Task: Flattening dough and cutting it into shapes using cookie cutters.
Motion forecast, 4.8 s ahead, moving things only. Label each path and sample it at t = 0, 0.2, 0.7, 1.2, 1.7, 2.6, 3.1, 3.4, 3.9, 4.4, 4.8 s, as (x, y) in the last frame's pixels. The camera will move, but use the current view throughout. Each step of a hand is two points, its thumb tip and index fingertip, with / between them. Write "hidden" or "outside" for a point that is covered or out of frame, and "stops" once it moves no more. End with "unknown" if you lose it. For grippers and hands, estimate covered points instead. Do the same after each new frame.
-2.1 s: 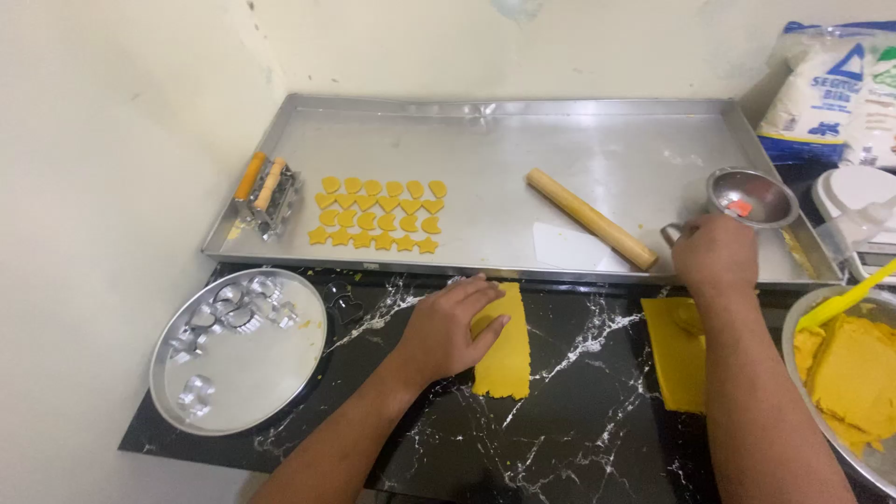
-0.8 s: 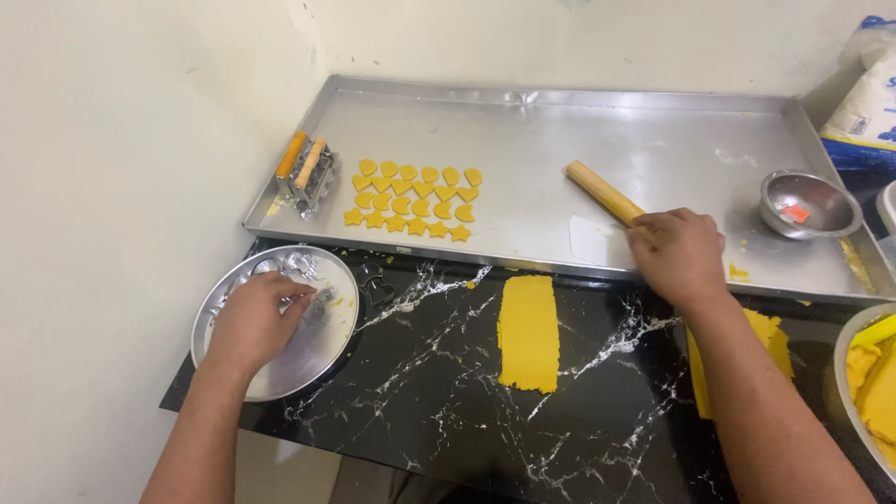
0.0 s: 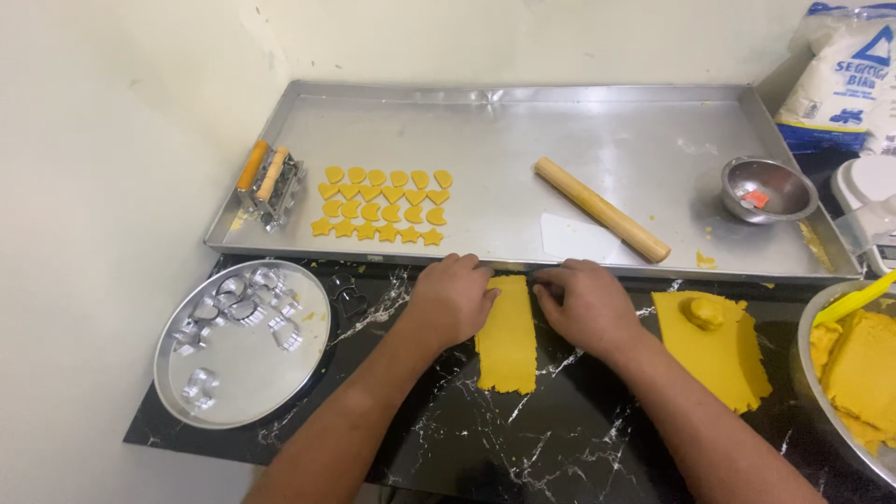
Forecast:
wooden rolling pin: (601, 209) (601, 209) (601, 209) (606, 178) (631, 180) stops
white plastic dough scraper: (581, 239) (563, 235) (567, 238) (575, 215) (579, 286) (563, 308) (604, 221) (587, 231) stops
narrow strip of yellow dough: (507, 335) (507, 335) (507, 335) (507, 335) (509, 331) (510, 333) (512, 335) (510, 338) (513, 355) (506, 366) (510, 366)
left hand: (496, 294)/(486, 284) (500, 296)/(483, 288) (501, 292)/(488, 281) (502, 292)/(489, 280) (505, 289)/(492, 276) (506, 289)/(499, 284) (502, 293)/(499, 284) (506, 299)/(503, 293) (506, 344)/(503, 331) (492, 403)/(495, 387) (558, 373)/(544, 303)
right hand: (540, 289)/(540, 282) (565, 247)/(564, 237) (559, 258)/(548, 211) (588, 227)/(609, 180) (579, 302)/(605, 268) (553, 302)/(586, 259) (602, 216)/(616, 199) (584, 234)/(596, 214) (543, 354)/(530, 335) (541, 406)/(526, 388) (613, 307)/(596, 295)

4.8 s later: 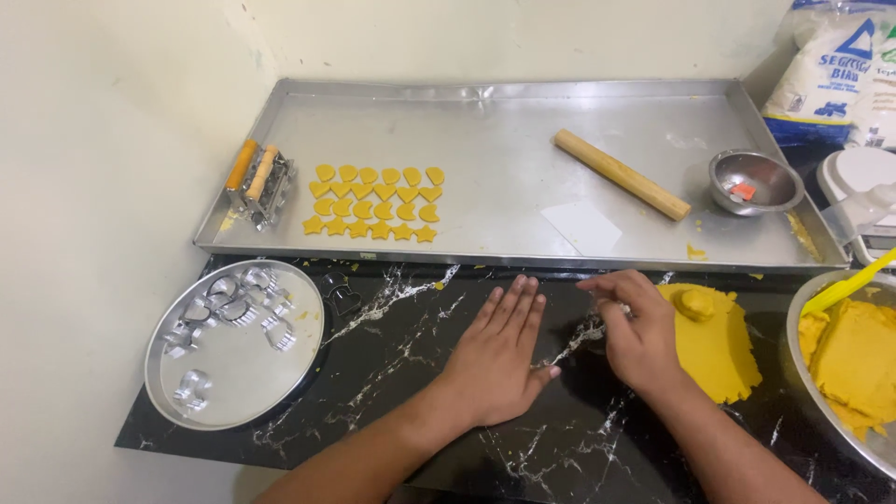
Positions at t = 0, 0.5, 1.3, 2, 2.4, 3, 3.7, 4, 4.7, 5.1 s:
narrow strip of yellow dough: (502, 358) (506, 357) (504, 307) (504, 330) (502, 323) (526, 340) (506, 326) (517, 323) (500, 323) (507, 328)
left hand: (550, 364)/(535, 295) (509, 333)/(513, 283) (488, 320)/(491, 300) (490, 335)/(489, 320) (492, 318)/(486, 302) (539, 363)/(545, 301) (506, 338)/(501, 314) (524, 335)/(533, 293) (490, 277)/(507, 258) (500, 335)/(513, 306)
right hand: (603, 297)/(587, 285) (538, 334)/(533, 311) (534, 324)/(528, 308) (523, 342)/(524, 328) (523, 325)/(521, 307) (596, 279)/(588, 269) (585, 283)/(584, 270) (566, 294)/(567, 273) (518, 327)/(528, 295) (511, 342)/(524, 321)

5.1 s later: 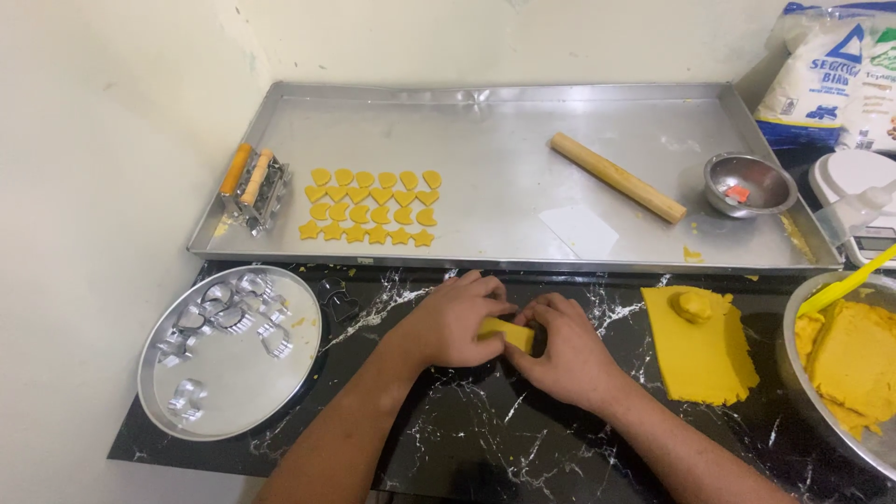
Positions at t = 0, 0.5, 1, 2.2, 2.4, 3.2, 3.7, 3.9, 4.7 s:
wooden rolling pin: (617, 178) (617, 178) (617, 178) (586, 170) (573, 237) (519, 307) (517, 326) (515, 296) (520, 282)
narrow strip of yellow dough: (505, 333) (519, 333) (522, 346) (516, 347) (512, 337) (520, 346) stops
left hand: (499, 341)/(511, 312) (517, 341)/(495, 345) (526, 306)/(525, 282) (527, 373)/(532, 330) (539, 375)/(526, 312) (514, 235)/(482, 194) (517, 272)/(485, 221) (503, 217)/(474, 183) (490, 296)/(487, 266)
right hand: (509, 348)/(522, 326) (523, 321)/(526, 269) (537, 289)/(544, 272) (614, 221)/(629, 194) (612, 281)/(620, 254) (538, 271)/(553, 225) (533, 297)/(545, 250) (533, 245)/(551, 203) (550, 301)/(549, 269)

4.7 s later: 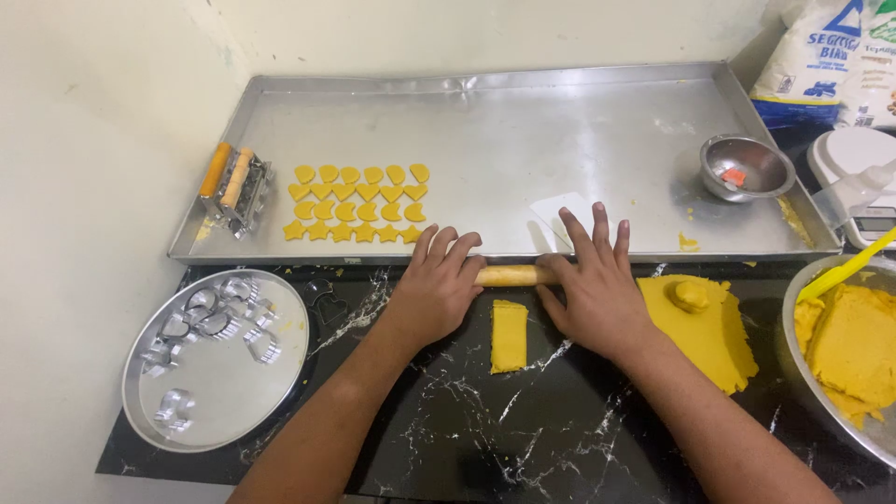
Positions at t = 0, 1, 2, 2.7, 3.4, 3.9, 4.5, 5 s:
wooden rolling pin: (510, 276) (509, 329) (512, 315) (511, 330) (513, 304) (514, 319) (513, 362) (509, 333)
left hand: (481, 290)/(477, 260) (508, 306)/(482, 239) (515, 270)/(481, 209) (505, 299)/(481, 243) (514, 247)/(478, 189) (521, 284)/(489, 219) (509, 360)/(480, 301) (514, 323)/(483, 258)
right hand: (542, 294)/(541, 260) (528, 315)/(535, 259) (527, 279)/(538, 231) (522, 317)/(525, 262) (519, 254)/(533, 204) (518, 291)/(519, 240) (534, 382)/(538, 322) (520, 332)/(527, 275)

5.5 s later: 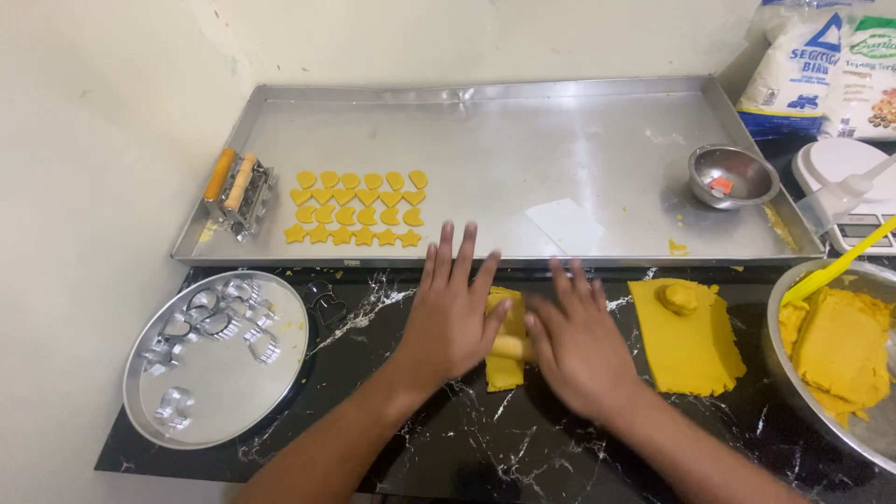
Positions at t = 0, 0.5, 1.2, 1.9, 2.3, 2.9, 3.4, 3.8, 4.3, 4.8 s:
wooden rolling pin: (510, 346) (508, 362) (509, 373) (509, 331) (508, 354) (507, 360) (505, 295) (505, 356) (505, 298) (502, 371)
left hand: (506, 299)/(490, 252) (504, 337)/(481, 272) (506, 341)/(487, 279) (509, 276)/(485, 219) (501, 330)/(480, 272) (502, 353)/(477, 290) (498, 209)/(462, 166) (515, 355)/(478, 286) (499, 224)/(466, 171) (503, 380)/(467, 309)
right hand: (528, 324)/(527, 297) (516, 354)/(517, 300) (517, 350)/(527, 295) (517, 293)/(520, 242) (511, 339)/(510, 287) (519, 371)/(519, 312) (527, 221)/(540, 175) (518, 359)/(517, 306) (516, 238)/(526, 190) (524, 401)/(527, 339)

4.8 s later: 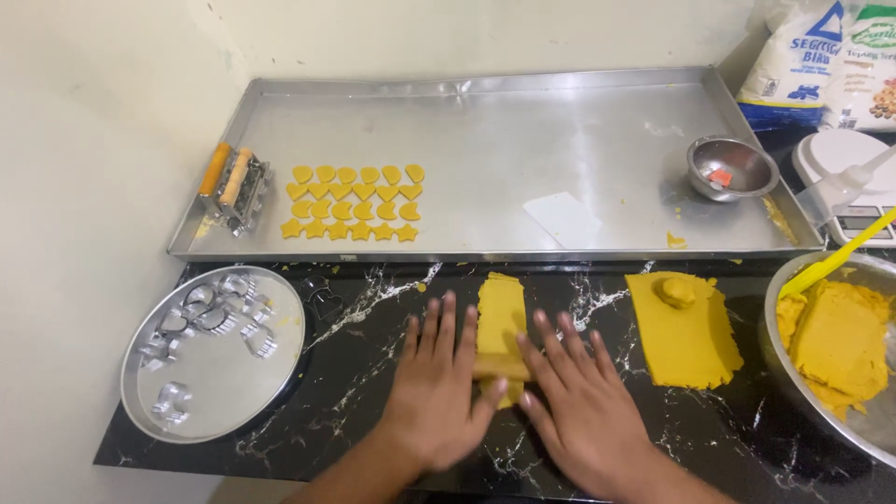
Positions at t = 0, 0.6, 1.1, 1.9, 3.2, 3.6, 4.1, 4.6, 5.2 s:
wooden rolling pin: (501, 367) (507, 281) (503, 378) (494, 289) (597, 187) (608, 195) stops
metal cutter with pale wooden handle: (241, 188) (241, 188) (241, 188) (241, 188) (241, 188) (241, 188) (252, 176) (313, 157) (529, 294)
left hand: (502, 376)/(465, 304) (503, 200)/(462, 146) (509, 422)/(466, 342) (481, 221)/(456, 169) (571, 375)/(514, 286) (341, 222)/(315, 193) (252, 206)/(244, 176) (320, 189)/(317, 180) (555, 351)/(527, 271)
right hand: (524, 397)/(526, 334) (528, 214)/(544, 166) (547, 409)/(537, 355) (495, 295)/(508, 270) (586, 209)/(613, 168) (500, 359)/(484, 307) (502, 369)/(489, 324) (522, 329)/(516, 284) (544, 291)/(550, 260)

